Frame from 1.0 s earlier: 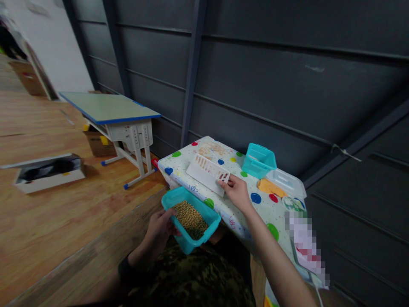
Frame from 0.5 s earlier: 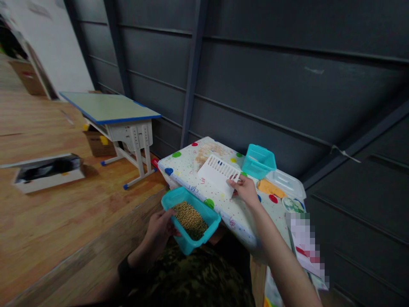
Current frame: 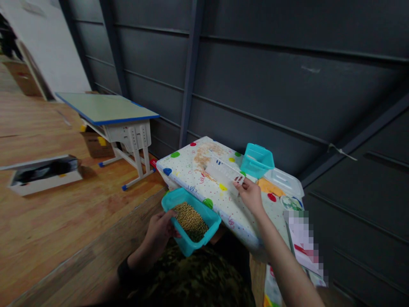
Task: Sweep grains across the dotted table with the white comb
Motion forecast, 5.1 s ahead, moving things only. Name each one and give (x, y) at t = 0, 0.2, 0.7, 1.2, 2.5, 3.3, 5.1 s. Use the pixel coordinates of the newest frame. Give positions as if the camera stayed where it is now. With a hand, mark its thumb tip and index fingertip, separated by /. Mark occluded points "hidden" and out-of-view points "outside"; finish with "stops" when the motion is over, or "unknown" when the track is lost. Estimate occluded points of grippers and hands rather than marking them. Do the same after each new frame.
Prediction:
white slotted plastic comb: (228, 171) (224, 175) (222, 176) (220, 175) (217, 177) (216, 178) (209, 193)
right hand: (234, 181)/(234, 183) (234, 183)/(234, 187) (233, 183)/(233, 186) (232, 182)/(233, 186) (228, 182)/(229, 186) (227, 183)/(228, 185) (223, 201)/(224, 209)

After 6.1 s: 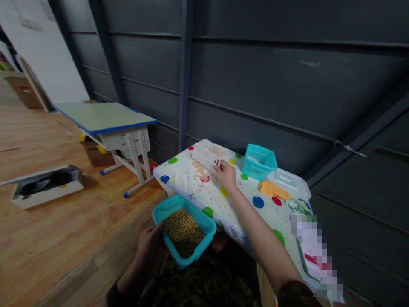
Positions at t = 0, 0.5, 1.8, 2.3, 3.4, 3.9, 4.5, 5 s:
white slotted plastic comb: (205, 159) (201, 161) (195, 164) (194, 166) (191, 168) stops
teal plastic container of grains: (184, 229) (181, 230) (179, 227) (180, 224) stops
left hand: (169, 224)/(163, 233) (163, 225)/(162, 230) (163, 223)/(159, 231) (164, 220)/(160, 229) (165, 217)/(160, 227) (164, 217)/(159, 227) (165, 217)/(159, 225) (163, 210)/(164, 219)
right hand: (214, 166)/(214, 170) (212, 168)/(211, 172) (206, 170)/(204, 171) (206, 171)/(203, 173) (203, 172)/(202, 176) (203, 173)/(205, 178) (203, 174)/(202, 173) (202, 174)/(203, 174)

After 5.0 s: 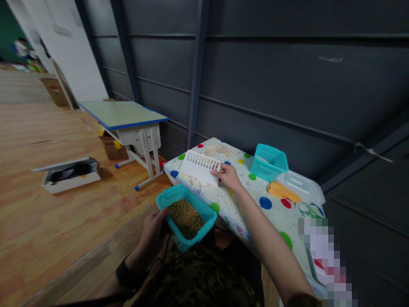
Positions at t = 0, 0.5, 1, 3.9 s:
white slotted plastic comb: (200, 167) (200, 170) (199, 172) (219, 160)
right hand: (210, 171)/(211, 171) (210, 173)/(211, 172) (209, 176)/(212, 176) (227, 167)/(228, 171)

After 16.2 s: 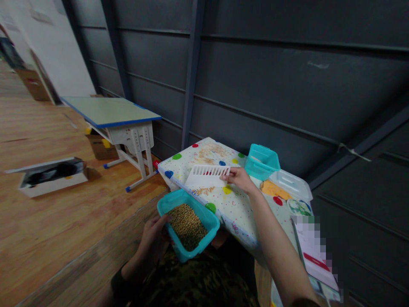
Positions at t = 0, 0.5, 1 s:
right hand: (218, 179)/(220, 177) (214, 181)/(215, 178) (212, 185)/(214, 182)

